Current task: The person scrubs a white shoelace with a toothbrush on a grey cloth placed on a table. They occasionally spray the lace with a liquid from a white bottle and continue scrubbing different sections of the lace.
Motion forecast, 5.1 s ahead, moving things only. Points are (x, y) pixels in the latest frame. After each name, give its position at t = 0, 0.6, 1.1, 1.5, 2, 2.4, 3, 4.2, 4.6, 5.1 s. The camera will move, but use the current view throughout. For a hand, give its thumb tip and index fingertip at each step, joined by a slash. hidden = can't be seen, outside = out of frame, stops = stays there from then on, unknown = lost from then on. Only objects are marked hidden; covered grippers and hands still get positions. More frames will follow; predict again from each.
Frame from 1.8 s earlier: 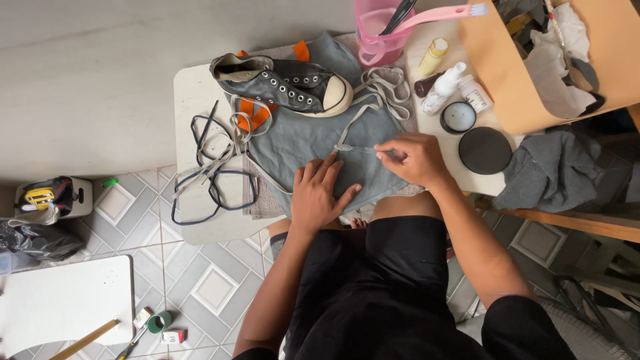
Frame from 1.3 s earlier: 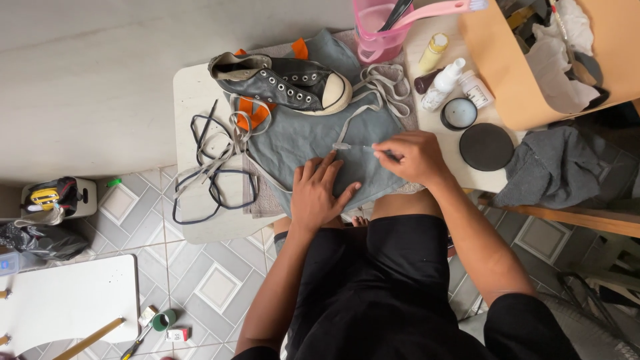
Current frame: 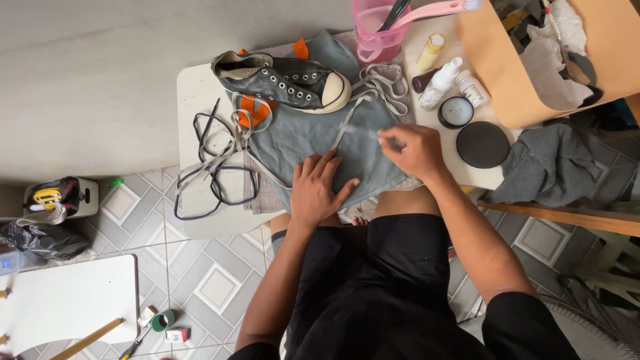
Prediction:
clear toothbrush: (373, 134) (375, 132) (368, 129) (377, 121) (372, 134) (372, 135) (373, 131) (371, 133) (382, 118) (382, 119)
left hand: (360, 179)/(341, 160) (359, 180)/(340, 161) (358, 179)/(340, 159) (357, 179)/(339, 158) (363, 182)/(338, 148) (364, 183)/(338, 148) (363, 183)/(338, 148) (362, 184)/(337, 149) (361, 184)/(337, 152) (351, 167)/(333, 149)
right hand: (382, 137)/(384, 136) (383, 136)/(386, 134) (377, 130)/(380, 127) (383, 126)/(387, 124) (381, 133)/(386, 133) (380, 137)/(383, 138) (382, 134)/(387, 133) (380, 135)/(382, 133) (390, 122)/(393, 120) (389, 123)/(390, 120)

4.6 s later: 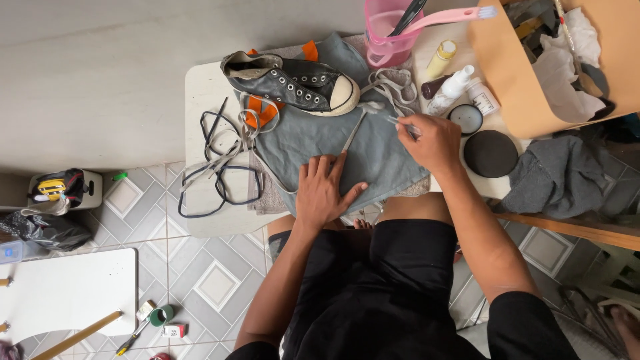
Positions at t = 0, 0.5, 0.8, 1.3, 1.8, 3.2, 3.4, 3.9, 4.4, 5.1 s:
white shoelace: (349, 140) (350, 146) (356, 129) (356, 131) (358, 133) (359, 131) (359, 132) (358, 134) (361, 134) (361, 129)
left hand: (367, 185)/(344, 151) (358, 167)/(341, 149) (374, 167)/(353, 140) (378, 173)/(355, 143) stops

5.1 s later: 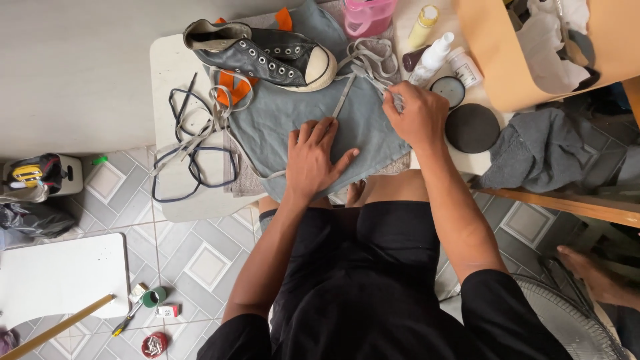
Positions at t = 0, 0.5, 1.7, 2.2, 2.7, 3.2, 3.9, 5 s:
clear toothbrush: (384, 89) (377, 83) outside (337, 119) (348, 104) (355, 98) (354, 108) (296, 125)
right hand: (387, 94)/(392, 94) (384, 83)/(388, 78) (399, 1)/(404, 2) (374, 110)/(374, 106) (377, 108)/(377, 103) (378, 107)/(377, 104) (376, 112)/(376, 109) (408, 61)/(439, 23)

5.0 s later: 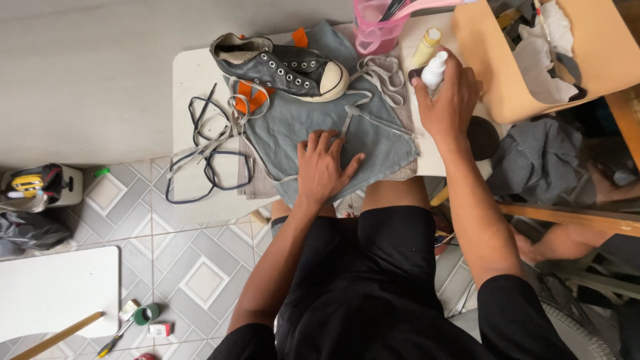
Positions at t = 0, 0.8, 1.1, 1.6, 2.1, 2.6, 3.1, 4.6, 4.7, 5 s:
clear toothbrush: (380, 122) (380, 122) (380, 122) (380, 122) (380, 122) (380, 122) (380, 122) (385, 28) (383, 49) (372, 135)
white spray bottle: (433, 74) (366, 134) (365, 130) (365, 130) (373, 125) (410, 93) (429, 79) hidden hidden (435, 84)
right hand: (413, 84)/(442, 52) (365, 147)/(347, 108) (364, 142)/(346, 112) (363, 143)/(343, 112) (369, 138)/(352, 104) (399, 104)/(415, 61) (413, 95)/(451, 50) (399, 31)/(398, 27) (398, 54)/(400, 52) (386, 132)/(388, 129)

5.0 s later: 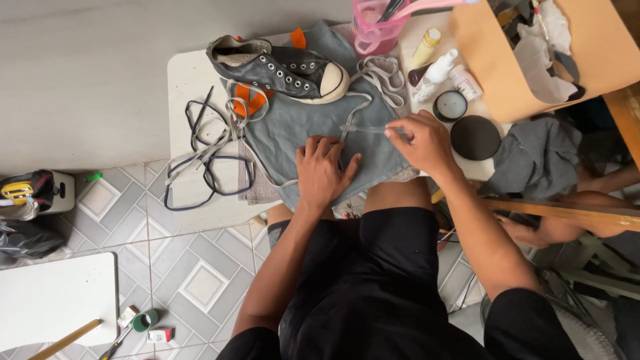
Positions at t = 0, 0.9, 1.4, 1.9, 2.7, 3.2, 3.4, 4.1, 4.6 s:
clear toothbrush: (376, 130) (389, 115) (391, 111) (402, 92) (406, 73) (408, 79) (401, 98) outside outside
left hand: (361, 152)/(344, 144) (362, 154)/(345, 145) (362, 152)/(347, 144) (362, 152)/(349, 146) (361, 152)/(349, 147) (360, 152)/(350, 148) (360, 152)/(349, 149) (355, 155)/(346, 155) (360, 186)/(343, 152)
right hand: (390, 127)/(392, 124) (388, 128)/(393, 125) (392, 130)/(395, 128) (398, 129)/(398, 124) (399, 122)/(402, 119) (399, 125)/(399, 121) (397, 131)/(396, 126) (398, 7)/(400, 9) (425, 61)/(433, 73)

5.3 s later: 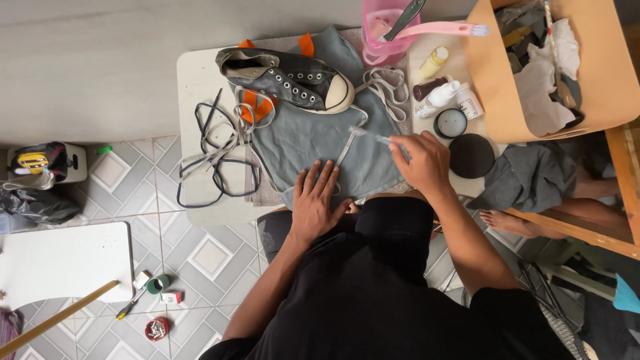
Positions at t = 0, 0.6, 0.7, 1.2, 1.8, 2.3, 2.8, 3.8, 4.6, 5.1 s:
clear toothbrush: (381, 139) (381, 144) (378, 148) (382, 123) (379, 139) (391, 122) (378, 146) (382, 153) (373, 170) (384, 143)
left hand: (352, 199)/(337, 165) (352, 200)/(337, 167) (351, 200)/(337, 167) (352, 199)/(338, 169) (353, 198)/(340, 169) (352, 198)/(340, 170) (352, 187)/(338, 163) (338, 171)/(336, 172) (354, 205)/(345, 181) (354, 211)/(348, 182)
right hand: (390, 148)/(387, 143) (392, 146)/(389, 142) (392, 146)/(389, 143) (392, 134)/(390, 129) (390, 141)/(388, 137) (398, 131)/(398, 127) (394, 147)/(392, 141) (398, 155)/(395, 149) (389, 164)/(387, 161) (394, 147)/(395, 144)

